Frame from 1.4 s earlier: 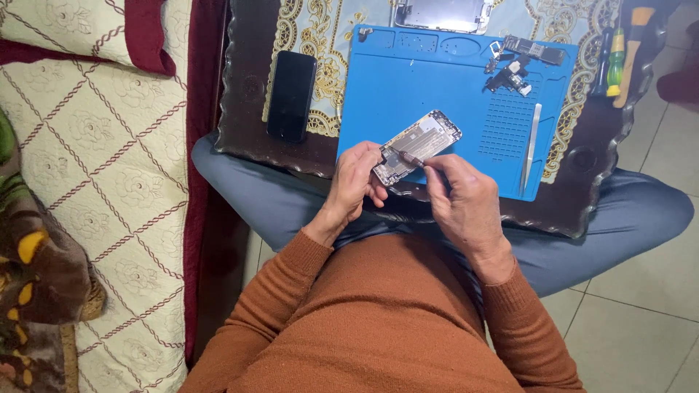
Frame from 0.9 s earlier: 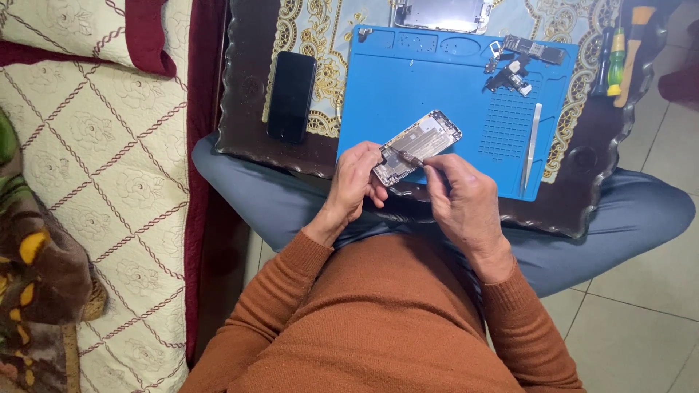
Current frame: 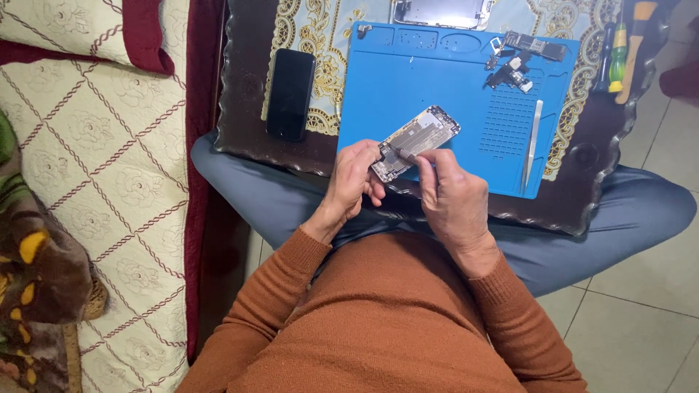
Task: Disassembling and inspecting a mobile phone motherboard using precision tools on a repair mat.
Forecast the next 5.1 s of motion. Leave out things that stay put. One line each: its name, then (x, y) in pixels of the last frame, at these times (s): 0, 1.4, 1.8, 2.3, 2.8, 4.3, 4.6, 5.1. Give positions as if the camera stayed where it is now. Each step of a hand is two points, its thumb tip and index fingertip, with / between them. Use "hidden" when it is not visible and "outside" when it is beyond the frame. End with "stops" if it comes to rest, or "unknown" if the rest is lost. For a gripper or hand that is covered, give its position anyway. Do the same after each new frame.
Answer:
silver phone back housing: (415, 143) (415, 142) (414, 142) (414, 142) (414, 142) (426, 141) (423, 128) (428, 131)
copper precision screwdriver: (415, 159) (414, 157) (414, 157) (412, 157) (410, 156) (466, 116) (452, 120) (452, 124)
left hand: (375, 152)/(387, 152) (376, 151)/(384, 148) (376, 150)/(386, 148) (377, 150)/(387, 149) (376, 151)/(385, 149) (390, 128)/(391, 126) (387, 118)/(382, 119) (396, 135)/(397, 119)
right hand: (418, 159)/(421, 160) (421, 164)/(415, 159) (419, 163)/(414, 156) (415, 160)/(412, 157) (414, 162)/(408, 158) (479, 132)/(469, 120) (462, 132)/(453, 121) (461, 134)/(452, 121)

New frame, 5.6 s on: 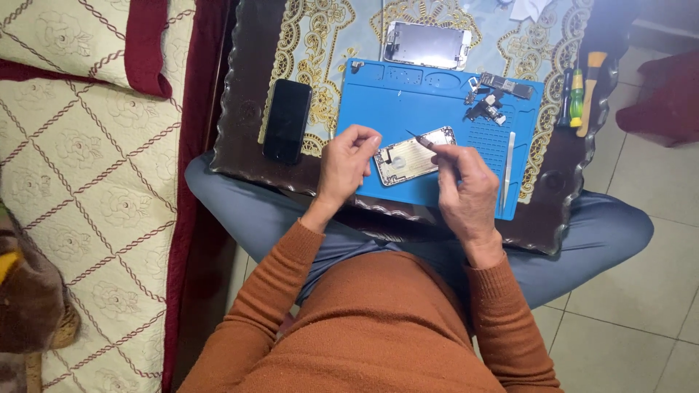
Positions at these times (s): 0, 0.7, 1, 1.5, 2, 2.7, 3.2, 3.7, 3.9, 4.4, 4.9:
silver phone back housing: (415, 156) (416, 156) (419, 156) (429, 143) stops
copper precision screwdriver: (433, 147) (443, 154) (448, 158) (448, 156) (444, 156) (447, 164) stops
left hand: (377, 140)/(379, 140) (403, 171)/(388, 135) (397, 173)/(400, 133) (401, 136)/(403, 139) (404, 127)/(412, 136) (407, 138)/(410, 143) (404, 135)/(406, 145) stops
right hand: (440, 158)/(431, 150) (454, 164)/(447, 153) (461, 168)/(455, 157) (464, 168)/(456, 163) (459, 168)/(452, 162) (467, 173)/(464, 165) stops

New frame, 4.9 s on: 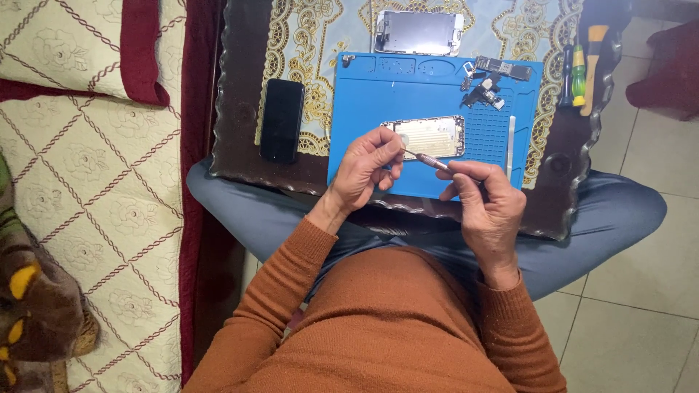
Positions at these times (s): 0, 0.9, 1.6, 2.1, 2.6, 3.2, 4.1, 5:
silver phone back housing: (424, 138) (424, 138) (424, 138) (424, 138) (427, 124) stops
copper precision screwdriver: (439, 165) (444, 164) (446, 166) (450, 164) (437, 141) (419, 139) stops
left hand: (396, 137)/(401, 147) (397, 141)/(402, 147) (386, 139)/(390, 148) (398, 159)/(386, 121) (406, 151)/(384, 122) stops
right hand: (458, 171)/(454, 165) (462, 167)/(456, 159) (463, 169)/(457, 161) (469, 169)/(463, 160) (450, 154)/(444, 141) (429, 148)/(421, 137) stops

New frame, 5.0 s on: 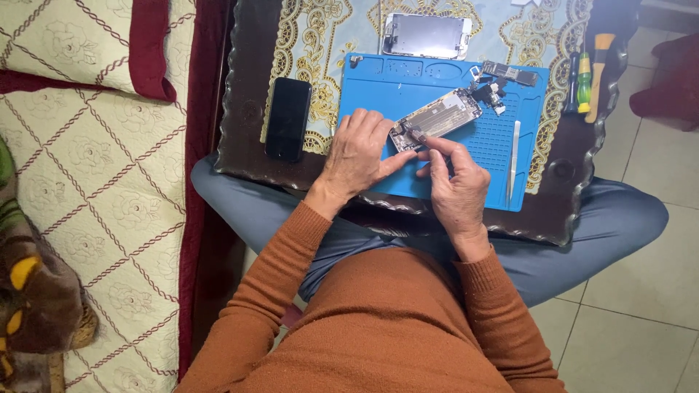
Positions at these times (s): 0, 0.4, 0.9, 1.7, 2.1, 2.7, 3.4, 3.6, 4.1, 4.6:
silver phone back housing: (435, 121) (436, 121) (436, 121) (435, 120) (435, 120) (435, 119) (434, 117) (435, 124) (426, 148) (428, 154)
copper precision screwdriver: (425, 141) (425, 140) (425, 140) (425, 144) (423, 143) (426, 146) (421, 145) (424, 148) (540, 166) (541, 175)
left hand: (415, 153)/(391, 125) (416, 153)/(391, 125) (416, 153)/(392, 126) (416, 152)/(392, 126) (417, 153)/(391, 126) (416, 153)/(390, 127) (417, 153)/(391, 129) (412, 157)/(391, 127) (402, 146)/(394, 129) (413, 125)/(405, 131)
right hand: (435, 150)/(426, 139) (435, 151)/(426, 139) (435, 149)/(427, 138) (423, 149)/(432, 146) (423, 148)/(437, 156) (423, 152)/(437, 156) (424, 147)/(434, 164) (430, 153)/(441, 170) (551, 182)/(541, 188) (557, 189)/(543, 191)

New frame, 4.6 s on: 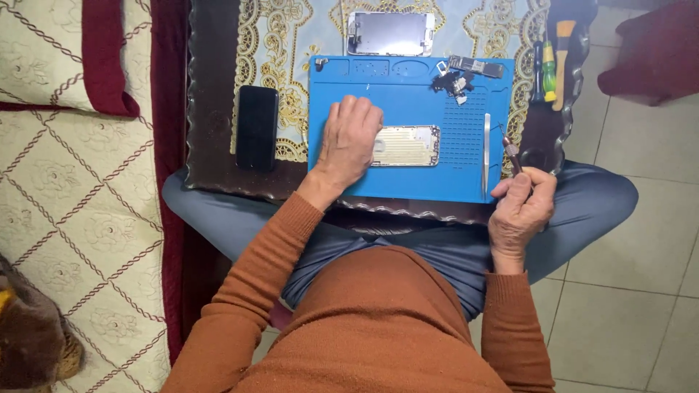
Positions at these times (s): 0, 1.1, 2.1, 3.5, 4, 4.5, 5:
copper precision screwdriver: (513, 157) (508, 156) (454, 142) hidden (455, 155) stops
left hand: (383, 118)/(376, 124) (386, 166)/(368, 124) (370, 154)/(366, 137) (367, 146)/(356, 118) (360, 167)/(354, 158) (360, 164)/(355, 152) (377, 170)/(366, 132)
right hand: (528, 170)/(516, 173) (519, 172)/(512, 170) (437, 176)/(444, 153) (433, 146)/(426, 136) (511, 171)/(509, 160) (483, 172)/(492, 160) (475, 167)/(484, 157)

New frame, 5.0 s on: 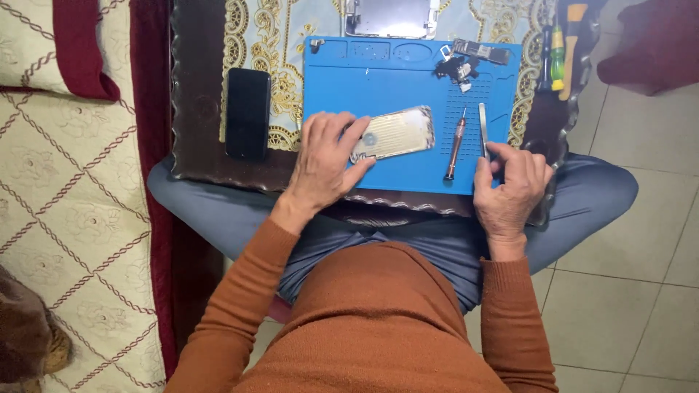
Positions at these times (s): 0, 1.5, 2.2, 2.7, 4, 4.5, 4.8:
silver phone back housing: (392, 134) (397, 146) stops
left hand: (379, 158)/(368, 118) (365, 160)/(371, 159) (363, 157)/(372, 158) (363, 156)/(371, 159) (388, 165)/(376, 129) (368, 119)/(362, 92) (370, 105)/(368, 79)

